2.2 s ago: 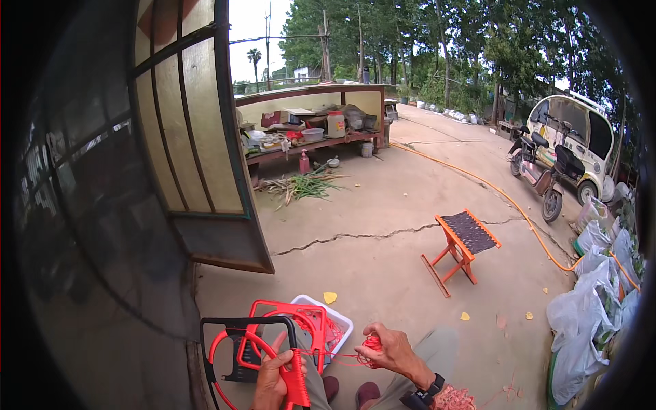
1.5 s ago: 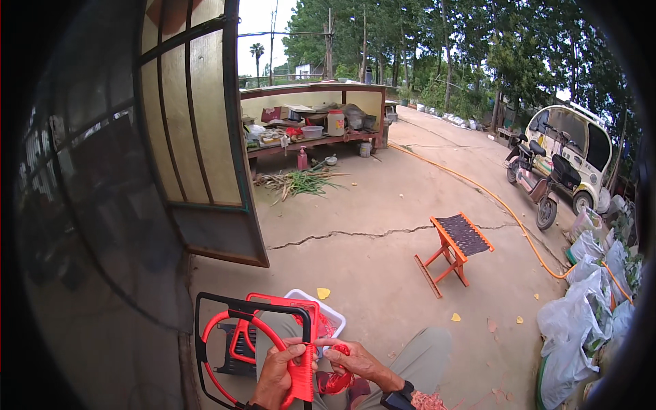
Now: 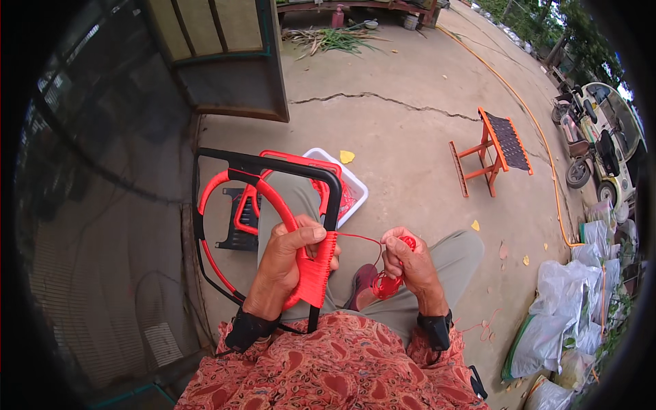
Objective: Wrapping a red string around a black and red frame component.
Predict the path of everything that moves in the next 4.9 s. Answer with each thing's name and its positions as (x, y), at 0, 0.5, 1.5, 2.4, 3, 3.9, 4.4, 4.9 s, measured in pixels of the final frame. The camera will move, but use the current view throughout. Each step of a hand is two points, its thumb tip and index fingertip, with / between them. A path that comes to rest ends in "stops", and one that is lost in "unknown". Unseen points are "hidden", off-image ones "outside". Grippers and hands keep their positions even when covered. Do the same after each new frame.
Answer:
black and red frame: (264, 238) (260, 234) (263, 238) (264, 229) (265, 228) (281, 232) (280, 231) (265, 235)
bundle of red string: (396, 269) (366, 260) (358, 298) (395, 212) (391, 207) (380, 205) (363, 193) (375, 221)
left hand: (318, 229)/(315, 236) (319, 231)/(323, 230) (288, 218)/(298, 219) (355, 240)/(351, 235) (357, 246)/(355, 232) (344, 238)/(343, 214) (340, 238)/(342, 215) (328, 231)/(328, 210)
right hand: (390, 239)/(388, 249) (353, 236)/(350, 235) (359, 311)/(351, 288) (347, 226)/(349, 212) (348, 232)/(353, 226) (337, 218)/(338, 206) (357, 233)/(349, 223) (408, 245)/(408, 225)

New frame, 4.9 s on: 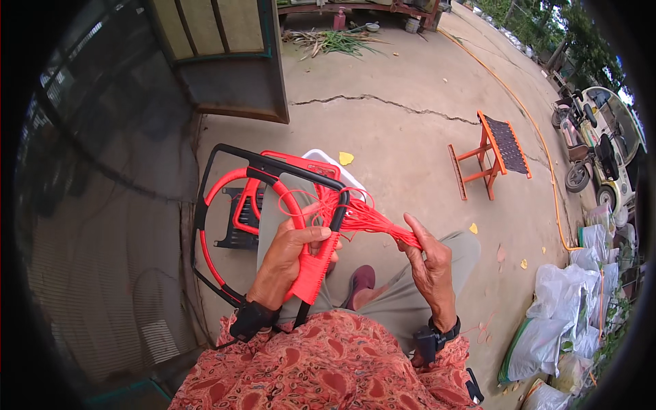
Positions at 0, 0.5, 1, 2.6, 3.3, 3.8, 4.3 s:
black and red frame: (264, 232) (247, 238) (247, 239) (234, 228) (250, 231) (271, 212) (279, 231)
bundle of red string: (374, 220) (455, 284) (426, 260) (345, 249) (447, 256) (527, 268) (513, 266)
left hand: (327, 230)/(328, 209) (310, 224)/(311, 204) (307, 225)/(307, 216) (310, 241)/(312, 240) (314, 248)/(318, 250) (358, 195)/(358, 198) (371, 205)/(368, 208)
right hand: (406, 245)/(406, 225) (502, 252)/(494, 240) (412, 250)/(417, 236) (326, 239)/(328, 244) (469, 235)/(464, 227) (556, 265)/(557, 258) (541, 263)/(541, 254)

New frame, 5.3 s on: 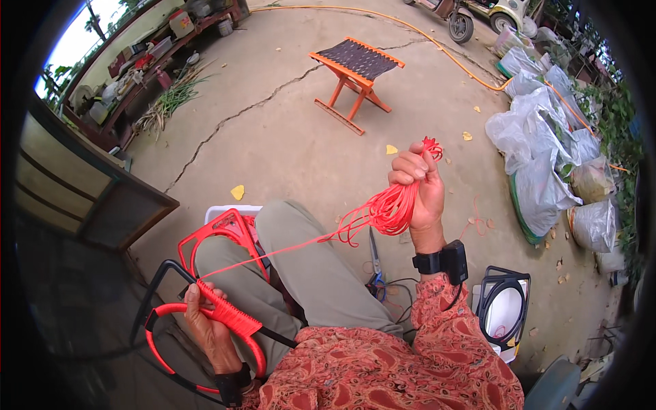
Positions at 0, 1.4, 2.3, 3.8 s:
black and red frame: (205, 338) (195, 319) (194, 315) (203, 309)
bundle of red string: (403, 193) (298, 224) (236, 265) (244, 267)
left hand: (191, 286)/(199, 285) (231, 279)/(239, 278) (241, 275)/(247, 265) (265, 264)/(261, 263)
right hand: (428, 149)/(422, 146) (286, 222)/(279, 205) (241, 254)/(234, 252) (247, 271)/(242, 262)

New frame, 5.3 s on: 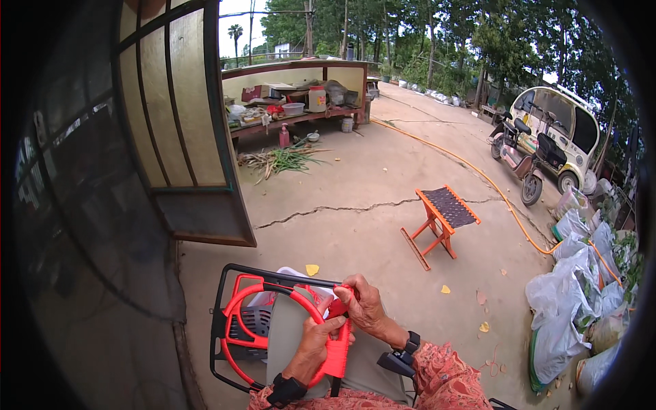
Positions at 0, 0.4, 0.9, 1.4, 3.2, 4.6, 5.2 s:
black and red frame: (281, 334) (265, 346) (271, 335) (279, 334) (308, 329) (316, 325) (311, 328)
bundle of red string: (341, 304) (383, 336) (413, 341) (380, 344) (395, 355) (399, 356) (392, 356)
left hand: (343, 321)/(339, 301) (320, 319)/(310, 300) (325, 315)/(323, 308) (328, 315)/(330, 316) (356, 356)/(358, 353) (360, 364)/(360, 357) (355, 357)/(356, 352)
right hand: (330, 302)/(338, 296) (380, 318)/(382, 299) (406, 322)/(406, 319) (354, 324)/(359, 335) (373, 335)/(375, 339) (386, 331)/(377, 339) (378, 319)/(369, 324)

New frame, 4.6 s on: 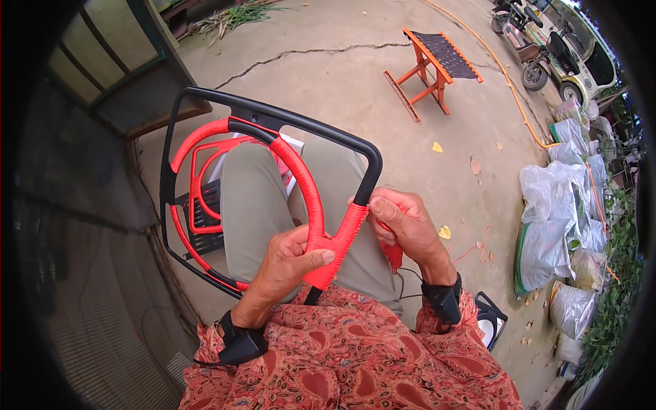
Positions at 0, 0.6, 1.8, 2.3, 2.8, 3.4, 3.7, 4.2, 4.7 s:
bundle of red string: (391, 244) (380, 240) (408, 212) (473, 223) (482, 224) (473, 223) (472, 223) (456, 226) (439, 226)
left hand: (334, 254)/(335, 240) (329, 240)/(330, 231) (413, 214)/(416, 208) (417, 202)/(421, 198) (427, 242)/(428, 231) (431, 235)/(429, 226) (419, 228)/(418, 224) (414, 224)/(414, 225) (408, 231)/(406, 221)
right hand: (370, 203)/(358, 214) (359, 181)/(345, 188) (413, 189)/(397, 180) (495, 206)/(471, 192) (520, 222)/(503, 199) (508, 219)/(490, 195) (470, 218)/(462, 215) (424, 234)/(430, 223) (416, 230)/(418, 224)

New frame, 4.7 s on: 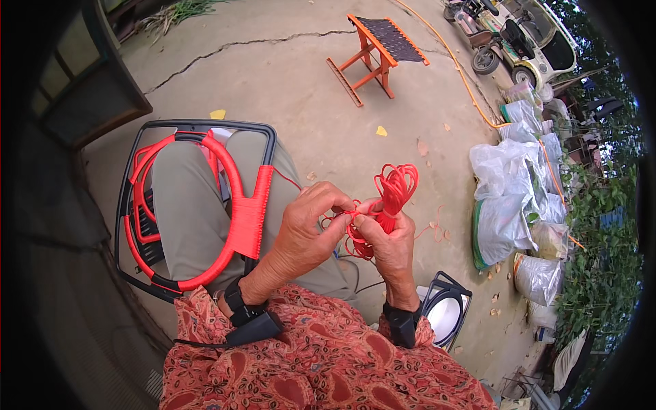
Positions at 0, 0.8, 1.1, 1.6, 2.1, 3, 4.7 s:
bundle of red string: (383, 209) (366, 211) (376, 209) (377, 212) (371, 218) stops
left hand: (349, 217)/(347, 207) (337, 216)/(336, 211) (341, 213)/(340, 210) (345, 221)/(343, 217) (340, 222)/(337, 217) (333, 207)/(334, 207) (344, 222)/(343, 217)
right hand: (359, 215)/(361, 209) (355, 215)/(354, 211) (352, 212)/(354, 208) (358, 214)/(357, 212) (358, 213)/(357, 215) (372, 209)/(374, 213) (358, 216)/(354, 218)

